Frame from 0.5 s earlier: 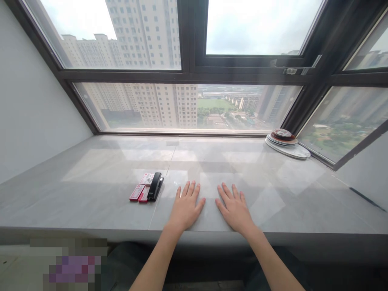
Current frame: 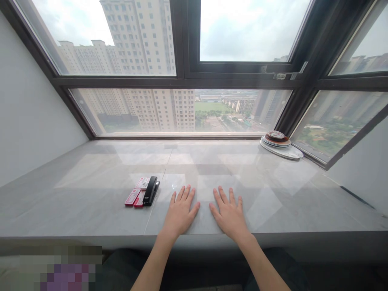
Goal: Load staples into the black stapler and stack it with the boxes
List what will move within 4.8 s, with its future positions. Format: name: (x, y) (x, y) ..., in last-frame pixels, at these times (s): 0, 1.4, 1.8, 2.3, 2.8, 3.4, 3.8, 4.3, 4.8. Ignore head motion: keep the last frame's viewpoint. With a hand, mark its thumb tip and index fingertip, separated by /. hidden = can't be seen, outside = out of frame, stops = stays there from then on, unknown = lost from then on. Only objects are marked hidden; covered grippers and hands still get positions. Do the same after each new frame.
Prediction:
black stapler: (151, 191) (151, 191) (151, 191) (151, 191) (151, 191) (151, 191) (151, 191) (149, 191) (195, 191)

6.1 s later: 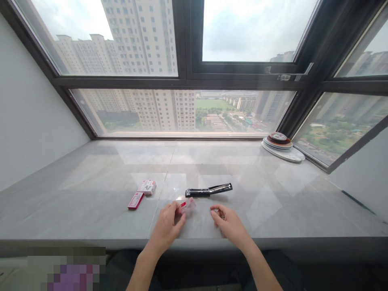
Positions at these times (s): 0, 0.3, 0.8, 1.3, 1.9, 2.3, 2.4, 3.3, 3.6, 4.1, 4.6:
black stapler: (209, 192) (209, 192) (209, 192) (209, 192) (209, 192) (209, 192) (209, 192) (209, 196) (209, 196) (211, 197) (199, 196)
red staple box: (187, 207) (202, 212) (209, 213) (205, 213) (201, 214) (209, 213) (209, 213) (205, 213) stops
left hand: (183, 215)/(181, 216) (198, 218)/(197, 208) (198, 220)/(197, 212) (199, 221)/(198, 209) (198, 221)/(198, 213) (198, 220)/(198, 211) (198, 217)/(198, 210) (195, 204)/(193, 198) stops
right hand: (213, 212)/(211, 211) (209, 210)/(212, 216) (215, 207)/(220, 214) (211, 210)/(216, 218) (205, 213)/(204, 215) (217, 210)/(215, 208) (219, 215)/(217, 208) (200, 200)/(198, 199) (198, 199)/(197, 197) (219, 200)/(219, 202) (197, 198)/(200, 194)

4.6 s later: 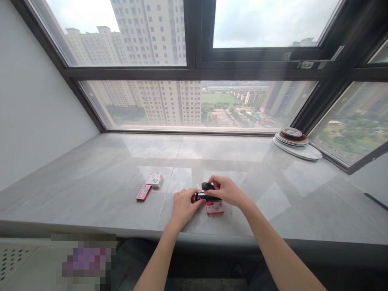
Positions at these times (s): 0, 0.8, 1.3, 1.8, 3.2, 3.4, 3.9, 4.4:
black stapler: (208, 192) (225, 199) (216, 199) stops
red staple box: (215, 208) (202, 204) (211, 213) (211, 213) (211, 213) (211, 213) (211, 213) (214, 217)
red staple box: (144, 192) (144, 192) (142, 193) (173, 206) (211, 210) (211, 210) (211, 210) (212, 213)
red staple box: (150, 179) (150, 179) (150, 179) (150, 179) (198, 201) (210, 204) stops
small white patterned box: (157, 179) (157, 179) (157, 179) (157, 179) (157, 179) (157, 179) (157, 179) (198, 186)
left hand: (204, 200)/(202, 195) (198, 213)/(205, 193) (168, 192)/(162, 185) (176, 213)/(173, 198) (193, 212)/(195, 194) (211, 216)/(211, 196) (191, 196)/(189, 184) (198, 182)/(198, 185)
right hand: (207, 193)/(210, 189) (227, 195)/(222, 191) (221, 195)/(221, 188) (218, 197)/(218, 193) (218, 198)/(217, 196) (219, 198)/(217, 196) (224, 203)/(226, 195) (213, 220)/(214, 200)

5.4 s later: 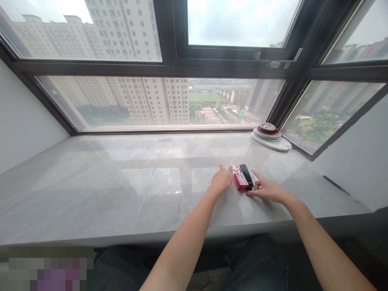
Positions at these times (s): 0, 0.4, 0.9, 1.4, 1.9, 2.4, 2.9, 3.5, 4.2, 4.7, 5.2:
black stapler: (247, 177) (245, 177) (245, 177) (245, 177) (245, 177) (245, 177) (245, 177) (224, 182) (200, 192) stops
red staple box: (241, 188) (238, 187) (238, 187) (238, 187) (238, 187) (238, 187) (238, 187) (216, 194) (167, 196) (167, 196) (170, 194)
red staple box: (241, 184) (239, 184) (239, 184) (239, 184) (239, 184) (239, 184) (239, 184) (217, 190) (159, 192) (145, 185) (145, 185)
red staple box: (241, 180) (240, 180) (240, 180) (240, 180) (240, 180) (240, 180) (240, 180) (217, 185) (158, 188) (129, 201) (128, 203)
small white patterned box: (236, 171) (234, 170) (234, 170) (234, 170) (234, 170) (234, 170) (234, 170) (214, 175) (169, 177) stops
left hand: (230, 170)/(223, 169) (178, 194)/(180, 185) (177, 201)/(178, 186) stops
right hand: (250, 190)/(251, 176) (204, 197)/(203, 182) unknown

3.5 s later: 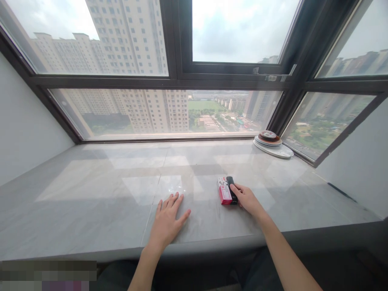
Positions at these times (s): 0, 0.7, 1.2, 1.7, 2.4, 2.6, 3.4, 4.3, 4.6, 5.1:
black stapler: (232, 190) (210, 200) (209, 201) (208, 203) (198, 196) (205, 200) stops
red staple box: (226, 202) (177, 206) (177, 206) (179, 203) (196, 216) (196, 217) (197, 215) (193, 216) (200, 214) (200, 215)
red staple box: (226, 199) (169, 202) (154, 194) stops
red staple box: (226, 193) (168, 197) (139, 211) (138, 214) stops
small white patterned box: (222, 183) (183, 186) stops
left hand: (188, 210)/(185, 195) (173, 198)/(165, 190) (145, 207)/(138, 207) (183, 202)/(179, 192) (194, 224)/(193, 206) (188, 224)/(190, 212) (187, 224)/(188, 214) (183, 222)/(183, 212) (186, 214)/(185, 221) (194, 212)/(193, 208)
right hand: (231, 186)/(228, 191) (211, 196)/(208, 198) (211, 196)/(208, 198) (211, 198)/(211, 192) (198, 191)/(197, 189) (228, 187)/(221, 188) (203, 202)/(203, 204) (200, 215)/(201, 217) (212, 211)/(214, 219) (215, 196)/(216, 193)

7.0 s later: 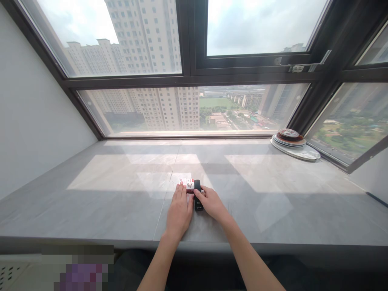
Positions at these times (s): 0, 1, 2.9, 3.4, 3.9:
black stapler: (198, 196) (158, 200) stops
small white patterned box: (189, 184) (152, 190) stops
left hand: (192, 198)/(189, 184) (144, 200)/(145, 191) unknown
right hand: (197, 190)/(195, 192) (186, 194)/(187, 184) unknown

